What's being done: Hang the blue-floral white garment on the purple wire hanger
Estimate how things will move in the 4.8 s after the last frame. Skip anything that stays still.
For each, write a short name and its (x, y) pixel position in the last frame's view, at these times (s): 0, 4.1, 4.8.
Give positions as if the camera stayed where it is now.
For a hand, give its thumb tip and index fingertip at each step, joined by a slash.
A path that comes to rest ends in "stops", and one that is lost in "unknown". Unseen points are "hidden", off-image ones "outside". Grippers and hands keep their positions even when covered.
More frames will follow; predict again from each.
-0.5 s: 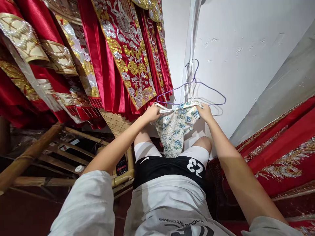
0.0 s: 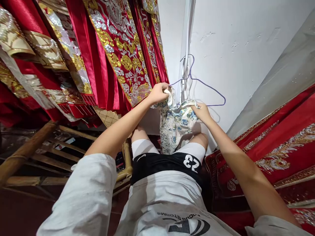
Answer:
blue-floral white garment: (176, 123) (169, 108) (174, 114)
purple wire hanger: (191, 88) (181, 84) (181, 84)
left hand: (165, 95)/(167, 94) (166, 123)/(169, 122) (168, 129)/(169, 126)
right hand: (192, 105)/(192, 109) (178, 127)/(177, 133) (178, 130)/(176, 133)

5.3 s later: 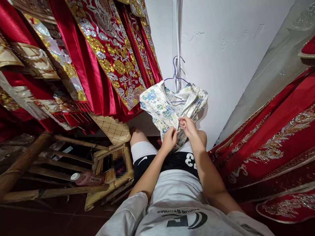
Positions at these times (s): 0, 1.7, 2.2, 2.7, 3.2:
blue-floral white garment: (173, 113) (180, 114) (185, 126) (185, 134) (180, 132)
left hand: (178, 133)/(177, 135) (157, 115)/(156, 118) (184, 113)/(183, 116) (188, 130)/(189, 118) (170, 134)/(162, 133)
right hand: (180, 117)/(180, 121) (178, 123)/(179, 128) (184, 110)/(179, 120) (183, 115)/(182, 115) (191, 118)/(184, 115)

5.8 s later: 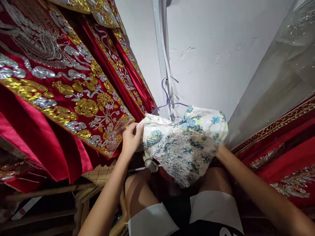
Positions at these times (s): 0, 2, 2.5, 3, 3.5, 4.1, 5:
blue-floral white garment: (185, 146) (175, 142) (173, 141) (182, 142) (172, 144) (172, 143) (179, 137)
left hand: (142, 125)/(143, 128) (153, 167)/(157, 159) (166, 170)/(162, 160) (182, 173)/(171, 157) (183, 176)/(173, 160) (182, 178)/(176, 164) (181, 173)/(180, 170)

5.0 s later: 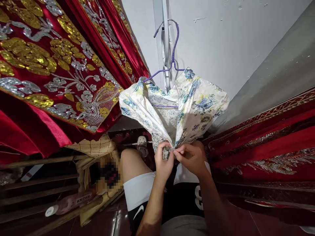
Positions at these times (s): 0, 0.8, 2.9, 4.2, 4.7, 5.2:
blue-floral white garment: (173, 115) (174, 112) (167, 113) (195, 152) (180, 169) (166, 131)
left hand: (172, 150)/(171, 147) (179, 150)/(180, 148) unknown
right hand: (175, 153)/(176, 156) (184, 139)/(184, 139) (170, 128)/(170, 130) unknown

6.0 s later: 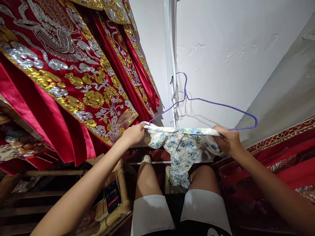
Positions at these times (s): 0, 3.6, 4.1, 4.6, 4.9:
blue-floral white garment: (182, 149) hidden (169, 146) (170, 144) (170, 143)
right hand: (210, 133)/(213, 138) (194, 169)/(187, 166) (182, 164)/(180, 174) (189, 165)/(190, 178) (177, 168)/(178, 180)

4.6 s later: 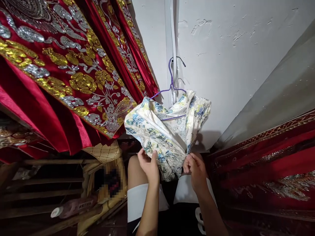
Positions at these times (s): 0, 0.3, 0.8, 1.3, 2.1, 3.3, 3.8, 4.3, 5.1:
blue-floral white garment: (168, 134) (168, 134) (173, 127) (178, 131) (175, 131) (179, 141) (182, 161) (190, 163) (173, 143)
purple wire hanger: (171, 98) (171, 98) (171, 98) (171, 98) (171, 98) (171, 98) (171, 98) (171, 98) (182, 103)
left hand: (155, 151)/(148, 149) (170, 162)/(166, 156) (175, 162)/(175, 167) (178, 165)/(180, 169) (178, 158)/(179, 163) (151, 145)/(152, 144) (201, 175)/(210, 179) (172, 151)/(162, 162) (143, 111)/(147, 108)
right hand: (186, 155)/(187, 167) (174, 158)/(175, 169) (172, 159)/(171, 167) (176, 159)/(177, 169) (180, 105)/(178, 113) (185, 155)/(189, 164) unknown

